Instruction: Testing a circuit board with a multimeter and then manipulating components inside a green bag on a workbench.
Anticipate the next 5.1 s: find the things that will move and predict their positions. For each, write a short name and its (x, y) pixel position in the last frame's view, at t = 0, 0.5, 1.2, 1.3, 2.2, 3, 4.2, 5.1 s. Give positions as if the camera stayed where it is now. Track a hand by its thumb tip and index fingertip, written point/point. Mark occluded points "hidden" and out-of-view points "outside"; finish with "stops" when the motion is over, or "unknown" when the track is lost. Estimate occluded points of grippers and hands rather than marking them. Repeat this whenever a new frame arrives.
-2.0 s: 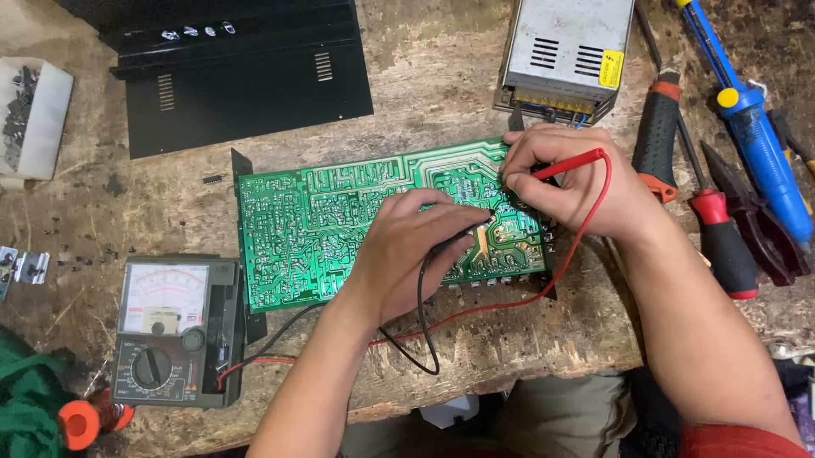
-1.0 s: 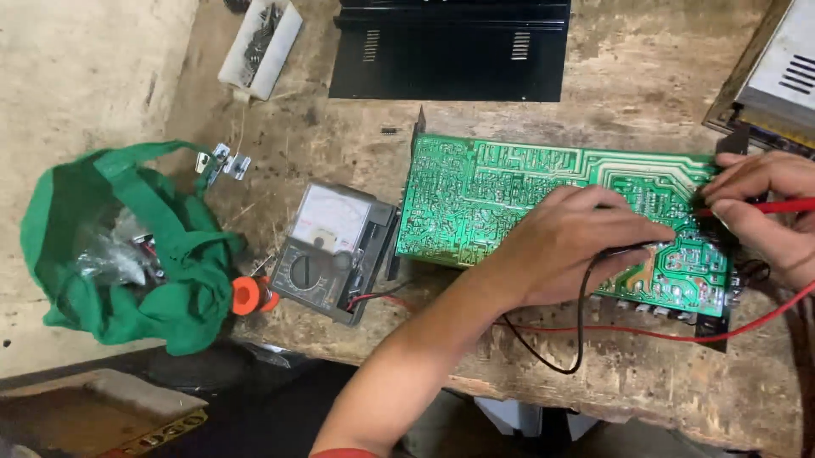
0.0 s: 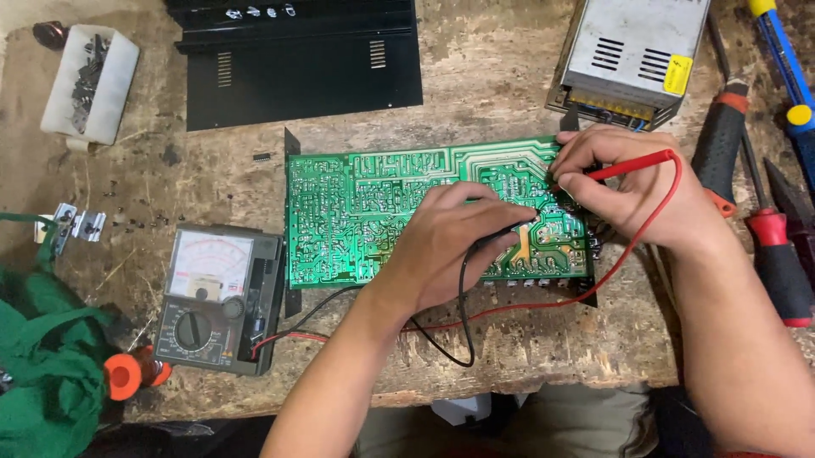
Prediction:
red multimeter probe: (621, 168) (621, 167) (621, 167) (621, 167) (619, 169) (600, 171) (628, 177) (638, 167)
black multimeter probe: (499, 233) (499, 233) (490, 237) (490, 238) (494, 238) (468, 245) (500, 195) (495, 209)
left hand: (517, 241)/(536, 220) (515, 241)/(533, 220) (516, 241)/(532, 218) (518, 240)/(533, 220) (517, 241)/(532, 220) (511, 239)/(530, 216) (505, 211)/(517, 182) (506, 211)/(515, 184)
right hand: (558, 174)/(563, 185) (558, 175)/(564, 183) (555, 176)/(561, 184) (556, 175)/(561, 185) (554, 181)/(557, 186) (563, 175)/(560, 173) (557, 173)/(566, 188) (576, 151)/(570, 154)

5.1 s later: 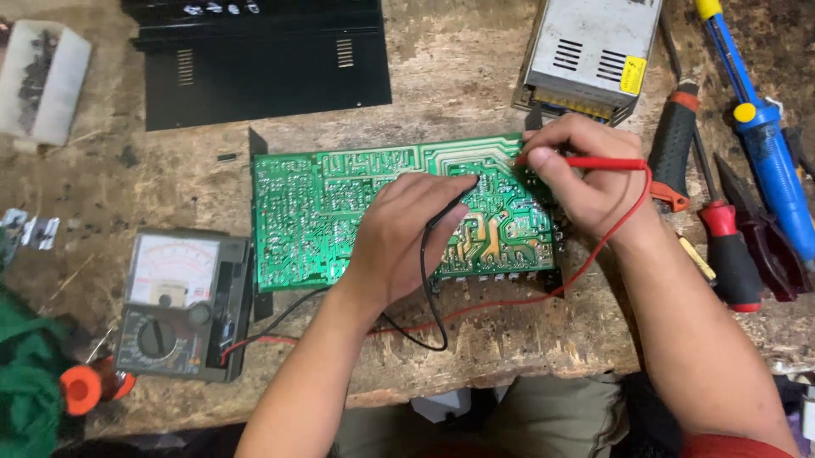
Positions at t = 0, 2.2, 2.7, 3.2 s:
green circuit board: (400, 211) (407, 239) (367, 254) (308, 33)
red multimeter probe: (592, 163) hidden (659, 231) (659, 231)
black multimeter probe: (451, 205) outside stops
right hand: (537, 149)/(532, 152) (536, 178)/(545, 174) (576, 130)/(580, 124) outside

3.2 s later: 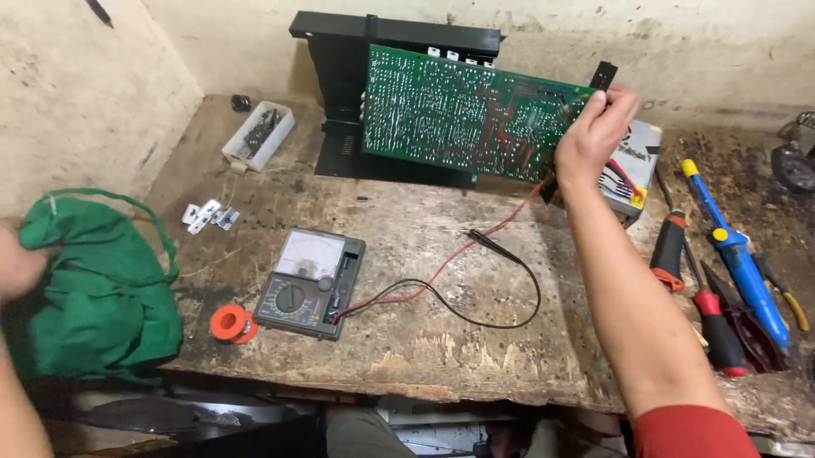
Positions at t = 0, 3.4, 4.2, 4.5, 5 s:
green circuit board: (474, 117) (441, 153) stops
green cloth bag: (96, 290) hidden hidden (568, 304) (563, 276)
yellow and black screwdriver: hidden (664, 316) (646, 275) (661, 270) (652, 285)
right hand: (606, 98)/(603, 103) (467, 285)/(476, 255) (609, 298)/(613, 276) (643, 291)/(645, 276) (575, 270)/(584, 267)

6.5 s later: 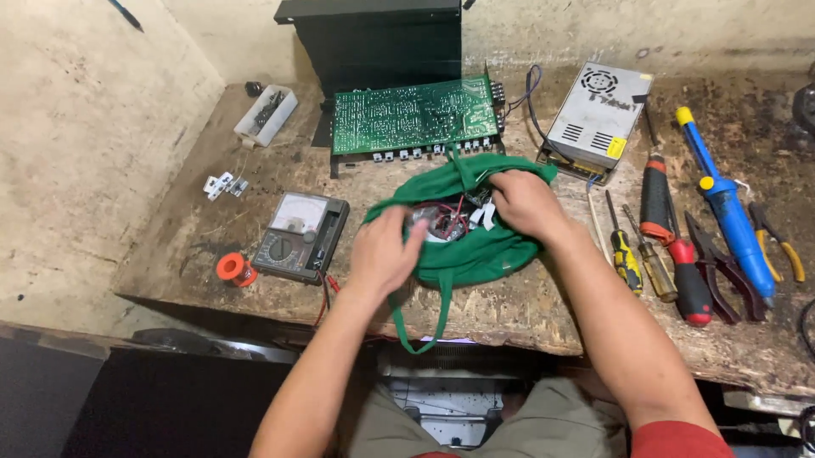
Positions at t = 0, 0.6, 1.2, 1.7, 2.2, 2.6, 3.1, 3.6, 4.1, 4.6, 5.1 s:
green cloth bag: (463, 221) (467, 204) (465, 211) stops
left hand: (429, 228)/(416, 219) (452, 206)/(441, 204) (451, 250)/(449, 224) (444, 250)/(433, 240) (443, 248)/(435, 245) (444, 248)/(443, 246) (442, 248)/(441, 249) stops
right hand: (492, 194)/(496, 197) (498, 199)/(500, 190) (473, 227)/(482, 226) (468, 235)/(455, 234) (463, 233)/(452, 228) (452, 232)/(451, 228) (461, 234)/(457, 227) (458, 231)/(457, 230) (462, 236)/(468, 235) (465, 240)/(467, 240) (463, 237)/(458, 229)

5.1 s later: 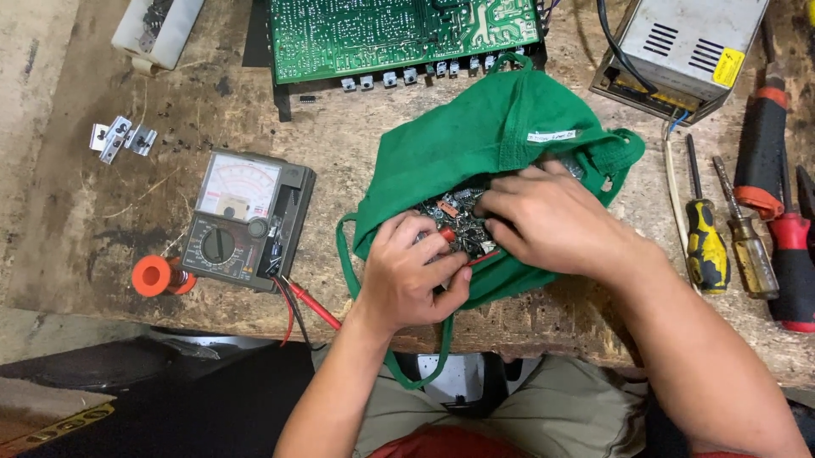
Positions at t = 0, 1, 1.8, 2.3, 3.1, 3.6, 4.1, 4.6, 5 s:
left hand: (467, 266)/(462, 263) (467, 267)/(460, 264) (467, 265)/(458, 265) (463, 271)/(454, 270) (436, 203)/(446, 185) (462, 188)/(462, 174) (468, 193)/(469, 186) stops
right hand: (489, 228)/(480, 211) (485, 202)/(481, 194) (471, 206)/(474, 204) (464, 213)/(462, 213) (476, 186)/(465, 183) (474, 172)/(463, 169) (477, 177)/(473, 172) (476, 178)/(471, 176) (471, 181)/(470, 177)

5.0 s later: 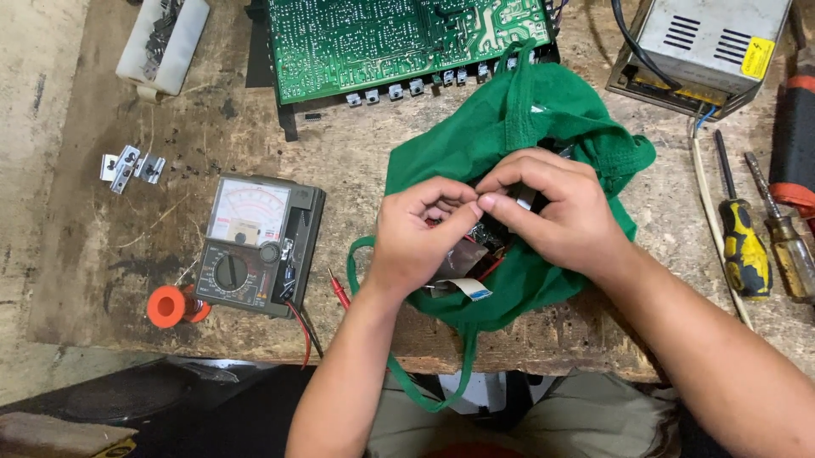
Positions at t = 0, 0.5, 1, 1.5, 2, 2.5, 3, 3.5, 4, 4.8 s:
white ribbon cable with blue tip: (471, 289) (465, 304) (457, 320) (455, 328) (448, 326) (438, 330) stops
left hand: (478, 207)/(477, 200) (462, 275)/(451, 250) (455, 272)/(433, 294) (458, 264)/(449, 285) (449, 262)/(444, 282) (440, 264)/(445, 283) stops
right hand: (483, 194)/(483, 191) (506, 218)/(487, 203) (504, 227)/(499, 223) (521, 243)/(515, 255) (506, 237)/(456, 232) (501, 233)/(450, 228) (494, 235)/(451, 235) (500, 237)/(468, 227) (497, 239)/(461, 228) (517, 233)/(515, 247)

